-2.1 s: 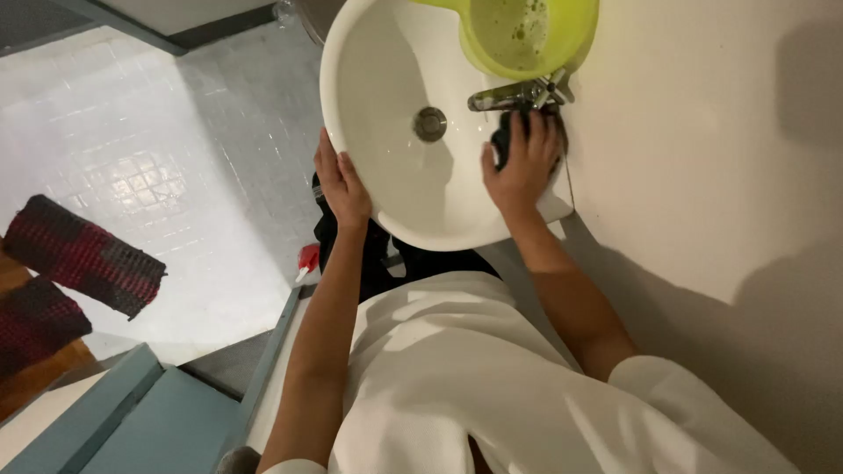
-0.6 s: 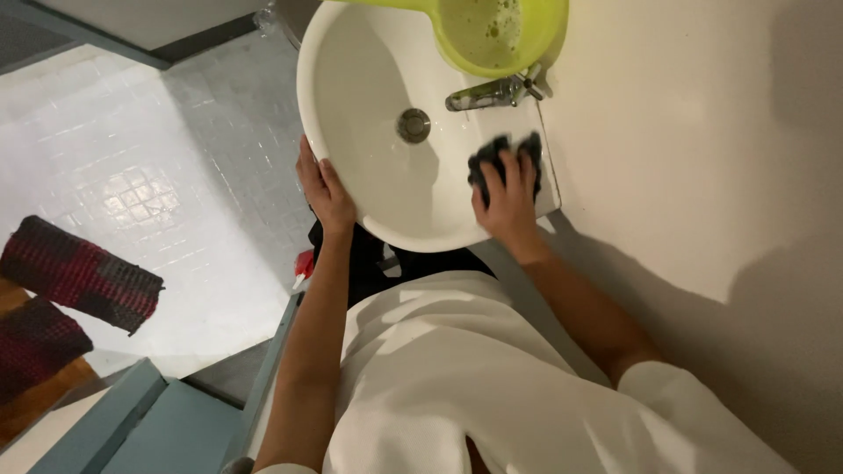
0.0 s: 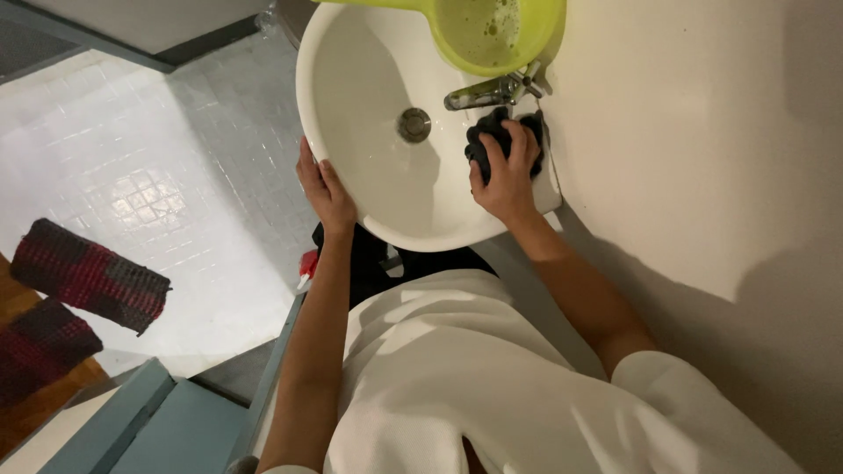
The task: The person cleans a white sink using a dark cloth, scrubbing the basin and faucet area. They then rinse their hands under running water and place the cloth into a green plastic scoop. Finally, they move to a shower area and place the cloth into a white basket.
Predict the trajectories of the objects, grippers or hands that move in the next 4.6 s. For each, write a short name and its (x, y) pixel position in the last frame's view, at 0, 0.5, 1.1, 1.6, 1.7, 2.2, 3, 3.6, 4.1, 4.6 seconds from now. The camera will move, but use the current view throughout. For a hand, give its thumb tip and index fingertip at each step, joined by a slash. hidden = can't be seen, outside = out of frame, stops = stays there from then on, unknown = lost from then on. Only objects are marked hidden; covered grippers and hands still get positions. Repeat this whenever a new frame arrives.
dark cloth: (503, 144) (499, 165) (503, 187) (394, 213) (376, 198) (396, 219) (404, 213) (349, 110) (457, 192) (350, 118)
left hand: (324, 163)/(303, 137) (324, 163)/(304, 137) (327, 163)/(305, 137) (322, 163)/(303, 140) (313, 164)/(301, 143) (325, 196)/(329, 185) (325, 197)/(317, 183) (337, 182)/(320, 156) (334, 172)/(318, 152) (333, 174)/(317, 156)
right hand: (471, 159)/(479, 136) (467, 184)/(472, 162) (484, 210)/(483, 188) (378, 233)/(367, 212) (352, 223)/(342, 200) (376, 240)/(370, 224) (379, 221)/(392, 197) (339, 84)/(353, 67) (433, 205)/(435, 175) (363, 129)/(335, 89)

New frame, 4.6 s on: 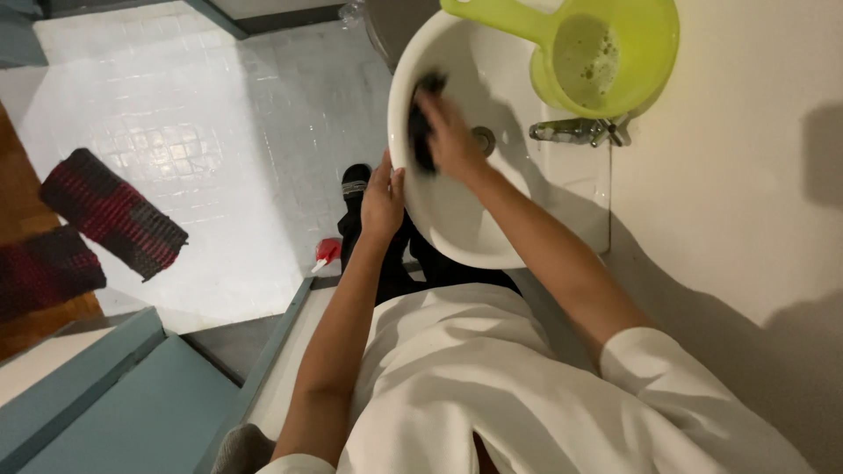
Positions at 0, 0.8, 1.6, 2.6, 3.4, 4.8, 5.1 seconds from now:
dark cloth: (425, 121) (439, 121) (501, 186) (437, 130) (454, 199) (502, 104) (471, 223)
right hand: (433, 134)/(421, 92) (438, 133)/(438, 100) (491, 195)/(495, 163) (435, 140)/(435, 100) (453, 196)/(453, 180) (483, 125)/(489, 101) (479, 226)/(469, 197)

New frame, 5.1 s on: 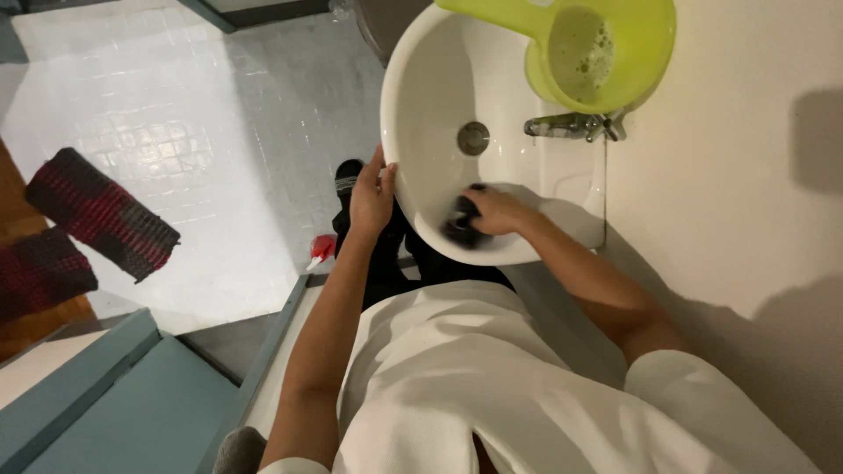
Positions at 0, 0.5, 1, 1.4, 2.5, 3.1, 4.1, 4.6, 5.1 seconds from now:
dark cloth: (466, 220) (499, 233) (558, 207) (548, 211) (428, 182) (420, 143) (476, 109) (457, 62) (459, 203)
right hand: (474, 223)/(464, 193) (490, 252)/(487, 229) (544, 232)/(564, 196) (531, 233)/(548, 198) (424, 189)/(420, 160) (418, 151)/(437, 110) (473, 128)/(492, 83) (463, 83)/(461, 27) (446, 204)/(448, 179)

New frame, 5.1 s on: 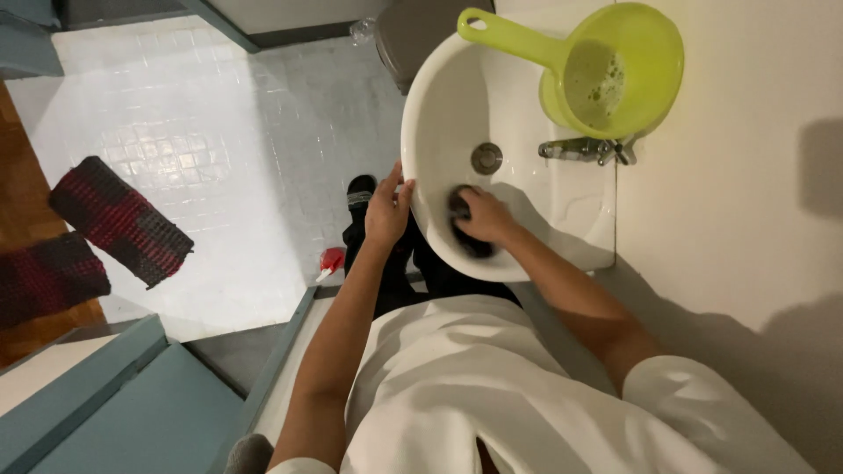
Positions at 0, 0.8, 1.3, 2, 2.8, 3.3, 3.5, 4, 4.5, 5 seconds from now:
dark cloth: (469, 221) (491, 228) (492, 257) (490, 260) (493, 205) (535, 214) (540, 183) (578, 225) (480, 266) (420, 182)
left hand: (411, 181)/(397, 163) (409, 182)/(395, 164) (410, 181)/(396, 163) (409, 181)/(397, 163) (408, 182)/(396, 163) (412, 182)/(398, 163) (409, 184)/(397, 165) (412, 183)/(400, 168) (393, 212)/(399, 202) (360, 199)/(361, 189)
right hand: (457, 222)/(459, 198) (472, 229)/(478, 202) (482, 257)/(470, 235) (471, 253)/(476, 236) (477, 233)/(474, 192) (518, 226)/(510, 207) (519, 200)/(515, 174) (563, 242)/(574, 202) (470, 285)/(469, 256) (402, 210)/(422, 161)

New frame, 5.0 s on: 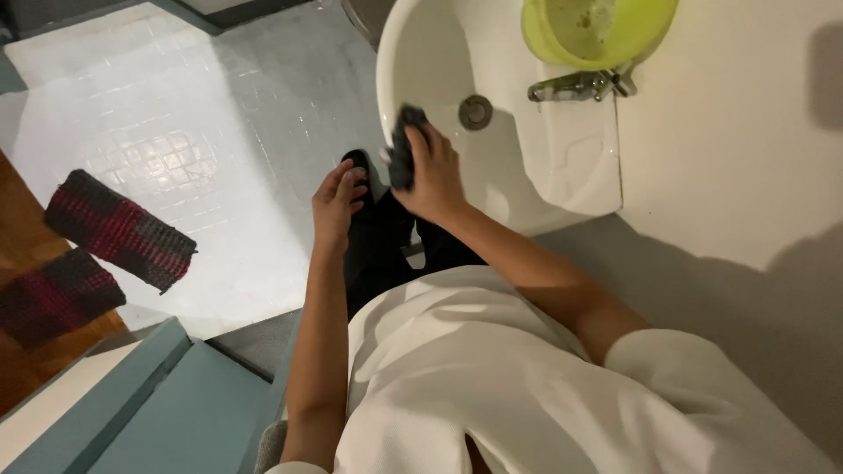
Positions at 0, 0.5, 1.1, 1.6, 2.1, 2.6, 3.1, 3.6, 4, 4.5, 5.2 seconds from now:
dark cloth: (408, 147) (379, 124) (401, 154) (384, 112) (399, 146) (397, 44) (393, 155) (394, 150) (405, 136) (427, 179) (470, 215)
left hand: (348, 175)/(349, 164) (345, 168)/(339, 151) (410, 173)/(377, 134) (374, 83)/(355, 71) (419, 163)/(383, 127) (405, 82)/(421, 39) (399, 153)/(373, 138) (389, 134)/(386, 149) (390, 166)/(381, 161) (358, 172)/(358, 164) (377, 170)/(375, 160)
right hand: (393, 180)/(407, 124) (370, 139)/(349, 122) (447, 161)/(441, 120) (428, 157)/(422, 131) (442, 165)/(440, 143) (436, 150)/(431, 131) (443, 161)/(439, 143) (392, 214)/(398, 139) (386, 168)/(407, 108) (411, 204)/(429, 157) (445, 242)/(449, 197)

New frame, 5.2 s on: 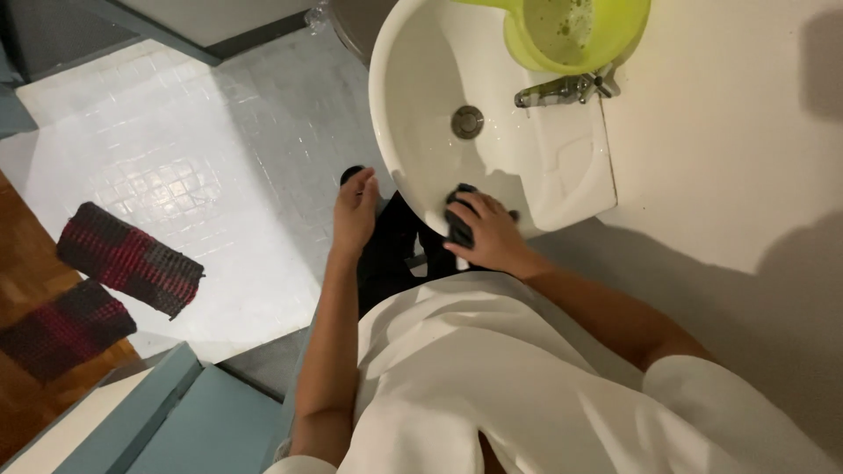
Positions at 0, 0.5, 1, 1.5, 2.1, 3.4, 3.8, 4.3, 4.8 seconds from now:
dark cloth: (468, 219) (493, 226) (590, 168) (581, 150) (562, 137) (593, 152) (599, 167) stops
green plastic scoop: (574, 26) (574, 26) (574, 26) (574, 26) (574, 26) (574, 26) (568, 11) (473, 48) (459, 112)
left hand: (374, 180)/(372, 171) (405, 170)/(408, 155) (415, 169)/(421, 156) (429, 187)/(435, 172) (423, 179)/(428, 164) (440, 60)/(442, 5) (466, 21)/outside (377, 106)/(389, 72) (380, 155)/(392, 132)
right hand: (446, 247)/(446, 203) (469, 245)/(464, 217) (546, 194)/(561, 165) (538, 169)/(553, 143) (532, 140)/(557, 115) (529, 169)/(570, 128) (581, 98)/(597, 77) (580, 89)/(588, 66) (579, 91)/(587, 70)

